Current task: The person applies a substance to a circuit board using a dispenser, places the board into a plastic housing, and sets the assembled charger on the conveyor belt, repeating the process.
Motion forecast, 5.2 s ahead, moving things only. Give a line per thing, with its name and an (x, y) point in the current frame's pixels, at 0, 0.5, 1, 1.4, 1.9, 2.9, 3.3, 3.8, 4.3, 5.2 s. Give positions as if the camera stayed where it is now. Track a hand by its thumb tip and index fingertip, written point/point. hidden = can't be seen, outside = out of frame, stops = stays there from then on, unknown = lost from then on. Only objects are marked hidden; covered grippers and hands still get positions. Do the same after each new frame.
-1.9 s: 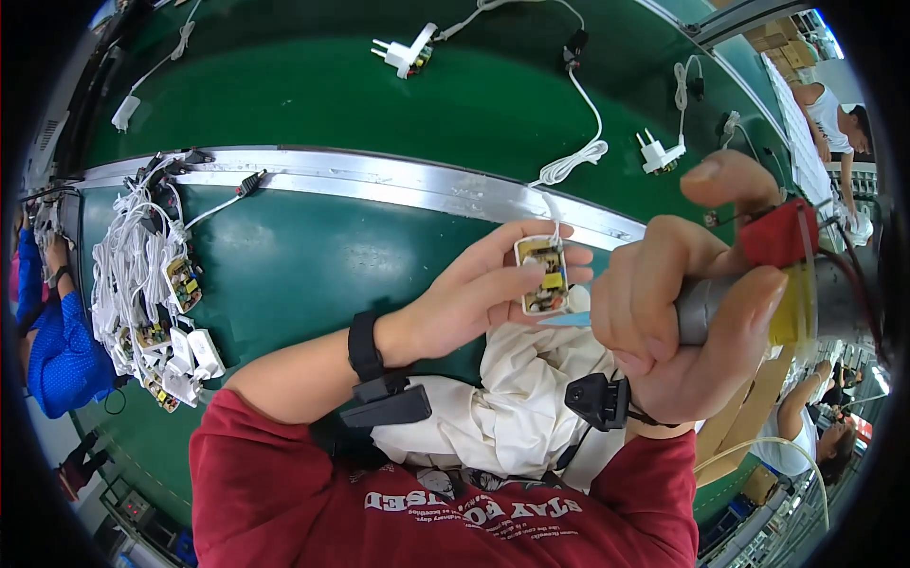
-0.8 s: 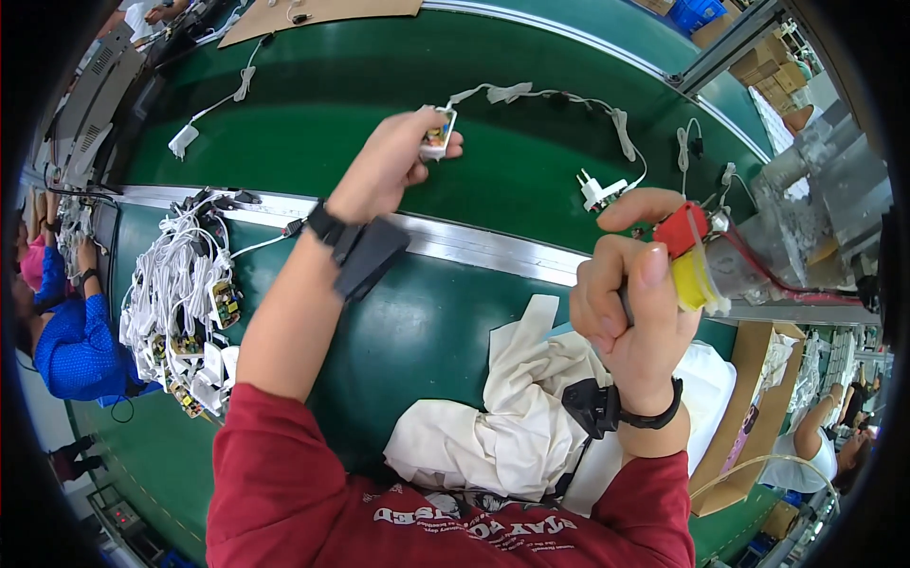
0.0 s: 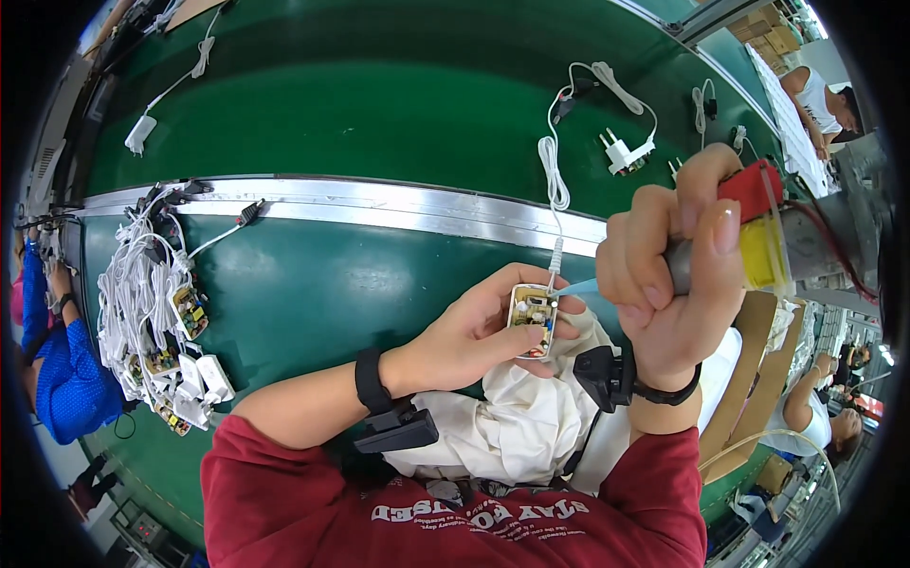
glue dispenser with blue nozzle and red switch: (761, 253) (758, 281) (753, 275) (736, 289) (760, 274) (741, 301) (752, 280) (752, 242) (731, 222) (722, 220)
white charger with exposed circuit board: (532, 321) (514, 290) (517, 284) (526, 289) (527, 281) (565, 127) stops
white charger with exposed circuit board: (139, 133) (139, 133) (139, 133) (139, 133) (139, 133) (177, 104) (360, 77) (529, 321) (518, 309) (504, 264)
left hand: (544, 332)/(565, 285) (526, 293)/(545, 254) (520, 282)/(545, 245) (513, 274)/(554, 253) (522, 268)/(555, 239) (198, 105)/(187, 89) (422, 65)/(424, 66) (539, 325)/(556, 278) (529, 322)/(550, 273) (508, 268)/(529, 229)
right hand: (734, 191)/(684, 203) (737, 234)/(672, 219) (728, 244)/(659, 210) (716, 273)/(651, 229) (750, 246)/(658, 177) (713, 268)/(634, 207) (732, 227)/(654, 186) (730, 189)/(661, 160) (701, 166)/(639, 164) (679, 196)/(628, 190)

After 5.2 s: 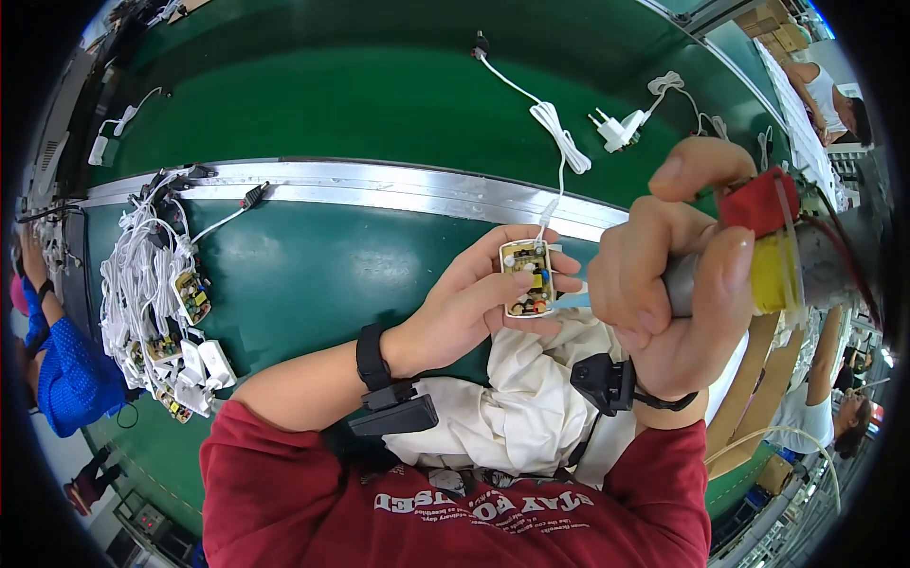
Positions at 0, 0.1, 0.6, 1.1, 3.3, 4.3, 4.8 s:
glue dispenser with blue nozzle and red switch: (771, 274) (766, 280) (760, 290) (764, 289) (757, 277) (754, 286) (763, 275)
white charger with exposed circuit board: (526, 277) (536, 279) (539, 281) (585, 154) (620, 137) stops
white charger with exposed circuit board: (98, 149) (98, 149) (98, 149) (98, 149) hidden (650, 26) (502, 318)
left hand: (527, 275)/(551, 234) (530, 273)/(557, 232) (522, 267)/(563, 232) (608, 166)/(615, 123) unknown
right hand: (737, 247)/(674, 220) (733, 253)/(670, 220) (729, 263)/(660, 205) (761, 246)/(663, 170) (745, 224)/(673, 187) (734, 235)/(669, 200) (749, 216)/(675, 173)

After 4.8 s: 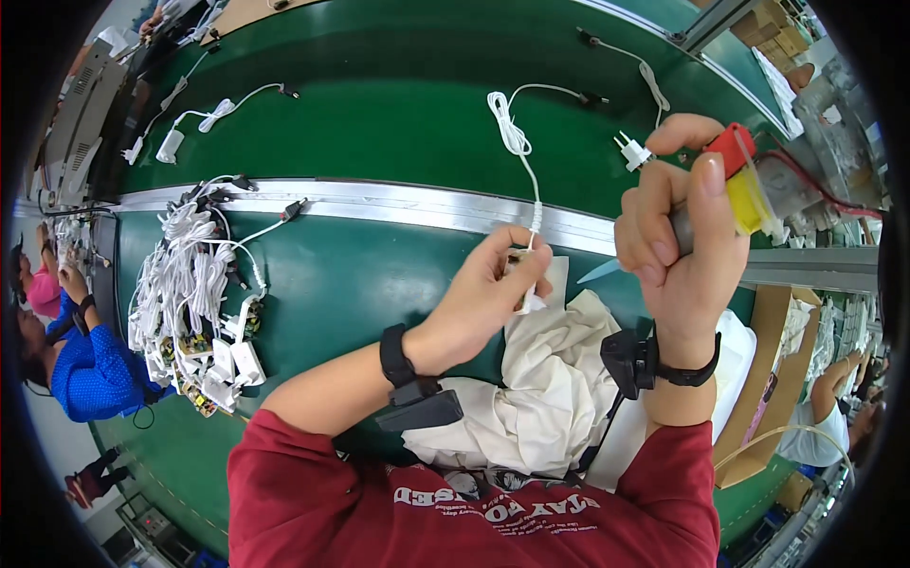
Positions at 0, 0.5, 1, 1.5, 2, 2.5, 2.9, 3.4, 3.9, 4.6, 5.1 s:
glue dispenser with blue nozzle and red switch: (746, 202) (740, 204) (733, 199) (718, 211) (718, 194) (687, 207) (715, 193) (720, 224) (711, 229) (699, 209) (704, 160)
white charger with exposed circuit board: (526, 280) (549, 306) (552, 306) (536, 272) (536, 265) (536, 264) (543, 238) (491, 91) (526, 95) stops
white charger with exposed circuit board: (169, 145) (169, 145) (169, 145) (169, 145) (169, 145) (169, 145) (169, 145) (169, 145) (219, 133) (391, 56) (520, 290)
left hand: (539, 262)/(545, 256) (568, 314)/(575, 276) (564, 317)/(576, 273) (539, 279)/(552, 240) (543, 273)/(553, 237) (548, 275)/(555, 241) (566, 242)/(572, 214) (567, 118)/(554, 82) (219, 132)/(207, 121) (435, 42)/(443, 39) (541, 303)/(560, 261)
right hand: (717, 149)/(655, 138) (717, 151)/(649, 142) (712, 147)/(656, 158) (693, 176)/(644, 184) (686, 172)/(640, 170) (657, 191)/(625, 191) (689, 181)/(622, 151) (692, 180)/(629, 164) (669, 182)/(614, 170) (657, 158)/(604, 152) (656, 111)/(617, 121)

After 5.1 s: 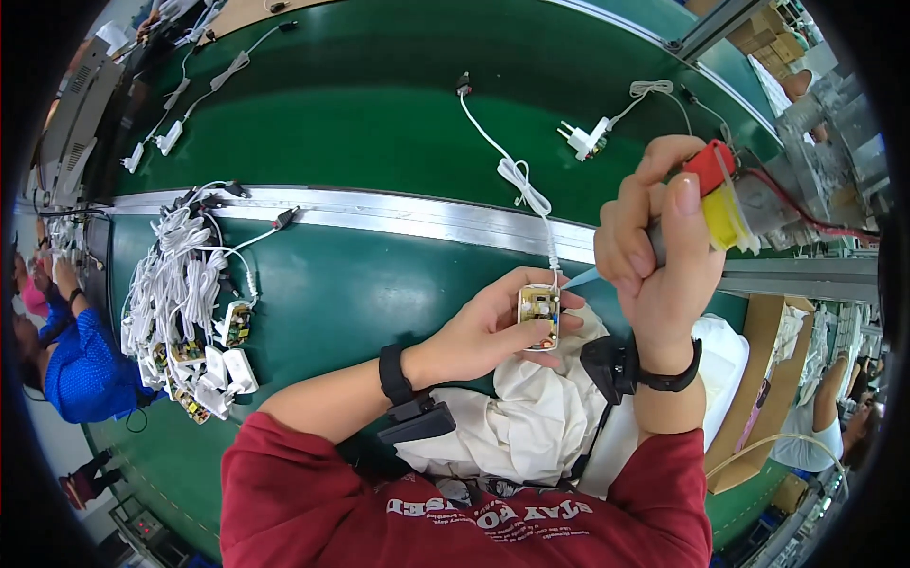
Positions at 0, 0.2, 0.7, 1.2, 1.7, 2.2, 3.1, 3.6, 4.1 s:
glue dispenser with blue nozzle and red switch: (724, 219) (713, 225) (717, 224) (704, 232) (688, 238) (687, 218) (699, 240) (694, 230) (702, 209)
white charger with exposed circuit board: (537, 317) (540, 316) (534, 303) (527, 282) (539, 278) (539, 270) (540, 121) (512, 121) (512, 121)
white charger with exposed circuit board: (169, 138) (169, 138) (169, 138) (169, 138) (169, 138) (169, 138) (169, 138) (169, 138) (355, 99)
left hand: (550, 323)/(569, 282) (551, 327)/(570, 281) (546, 316)/(562, 274) (535, 284)/(552, 251) (529, 278)/(556, 248) (528, 272)/(556, 243) (537, 140)/(530, 120) (310, 92)/(301, 73) (368, 80)/(395, 91)
right hand: (689, 172)/(646, 168) (680, 181)/(642, 188) (684, 175)/(640, 181) (673, 190)/(633, 202) (653, 209)/(621, 205) (659, 199)/(607, 179) (664, 195)/(607, 178) (652, 188)/(604, 178) (656, 162)/(603, 156)

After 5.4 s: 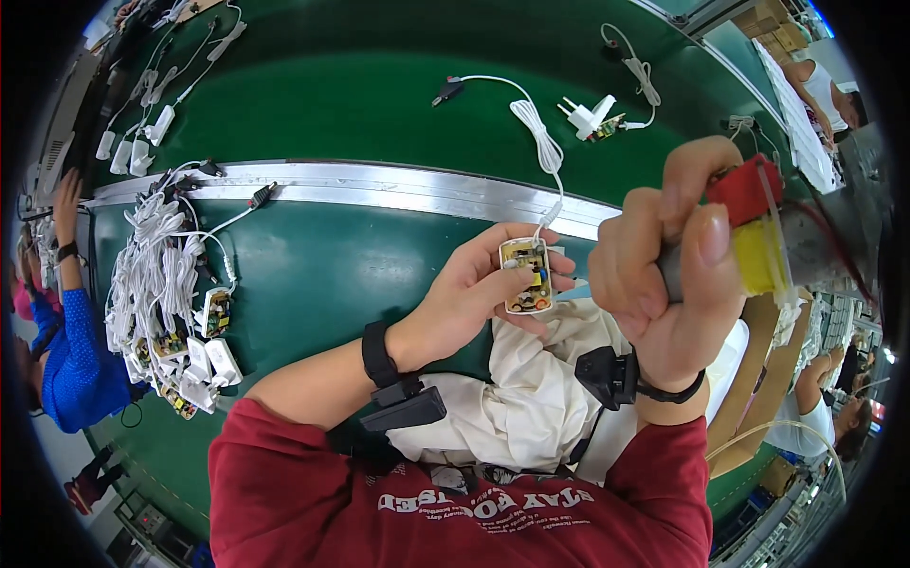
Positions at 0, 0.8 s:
glue dispenser with blue nozzle and red switch: (756, 257) (733, 247)
white charger with exposed circuit board: (526, 275) (543, 265)
right hand: (719, 184)/(675, 196) (699, 215)/(648, 195)

